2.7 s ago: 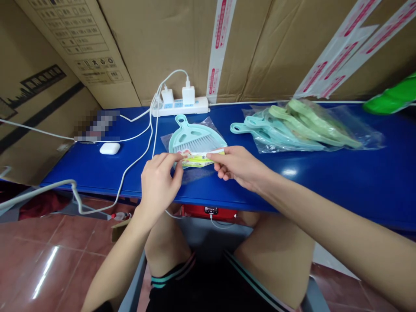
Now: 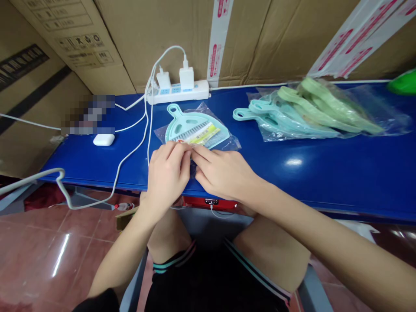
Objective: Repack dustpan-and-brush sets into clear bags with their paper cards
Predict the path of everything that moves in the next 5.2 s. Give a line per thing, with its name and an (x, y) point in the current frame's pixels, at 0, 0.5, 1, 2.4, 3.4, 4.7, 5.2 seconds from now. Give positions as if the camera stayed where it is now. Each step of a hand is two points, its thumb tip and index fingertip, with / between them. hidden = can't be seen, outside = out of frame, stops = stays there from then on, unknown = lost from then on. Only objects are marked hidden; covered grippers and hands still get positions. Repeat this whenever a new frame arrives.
light blue dustpan-and-brush set: (194, 129) (192, 131) (192, 132) (195, 151) (195, 148) stops
yellow printed paper card: (200, 135) (196, 140) (193, 140) (195, 166) stops
clear plastic bag: (198, 135) (197, 139) (196, 139) (195, 157) (196, 154) stops
left hand: (185, 151)/(190, 152) (189, 158)/(187, 156) (199, 189)/(194, 176) (169, 186)/(174, 184) (170, 164)/(169, 166) (180, 189)/(186, 186) (182, 166)/(178, 173)
right hand: (197, 164)/(188, 151) (205, 216)/(206, 207) (198, 237)/(197, 224) (232, 184)/(234, 183) (216, 161)/(218, 164) (209, 182)/(210, 184) (203, 163)/(204, 168)

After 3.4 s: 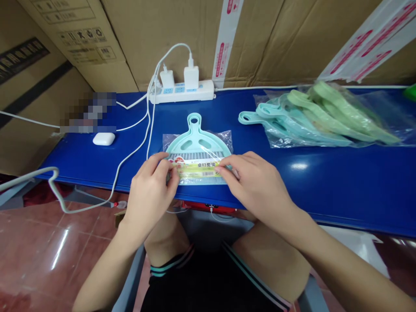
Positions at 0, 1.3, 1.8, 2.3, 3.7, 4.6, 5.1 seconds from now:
light blue dustpan-and-brush set: (197, 152) (196, 151) (195, 150) (195, 148) (194, 148) (198, 150) (225, 156)
yellow printed paper card: (197, 168) (195, 166) (195, 169) (194, 168) (197, 164) (200, 167) (232, 171)
clear plastic bag: (198, 158) (197, 159) (196, 157) (196, 157) (196, 155) (199, 156) (229, 163)
left hand: (171, 168)/(170, 170) (180, 194)/(187, 192) (183, 170)/(179, 178) (175, 165)/(177, 165) (191, 194)/(178, 163) (189, 197)/(183, 167) (173, 136)/(201, 122)
right hand: (219, 166)/(221, 169) (211, 190)/(212, 191) (205, 169)/(206, 174) (206, 164)/(212, 158) (210, 162)/(211, 144) (229, 163)/(233, 147) (228, 193)/(237, 174)

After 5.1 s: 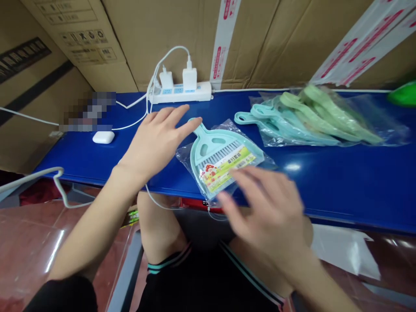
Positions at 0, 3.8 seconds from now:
light blue dustpan-and-brush set: (221, 154) (365, 129)
yellow printed paper card: (227, 168) outside
clear plastic bag: (224, 160) (381, 132)
light blue dustpan-and-brush set: (285, 120) (244, 123)
left hand: (172, 134)/(198, 121) (221, 125)/(225, 114)

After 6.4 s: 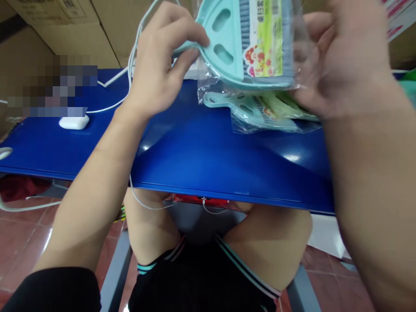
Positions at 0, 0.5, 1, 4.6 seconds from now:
light blue dustpan-and-brush set: (239, 36) (240, 41) (237, 34) (222, 50)
yellow printed paper card: (263, 39) (262, 43) (264, 39) (248, 54)
clear plastic bag: (254, 45) (248, 49) (248, 46) (231, 60)
left hand: (194, 58)/(207, 46) (190, 59)/(204, 44) (188, 46)/(194, 33) (196, 19)/(224, 22)
right hand: outside/(260, 50) (266, 38)/(295, 14) (310, 24)/outside (271, 32)/(283, 39)

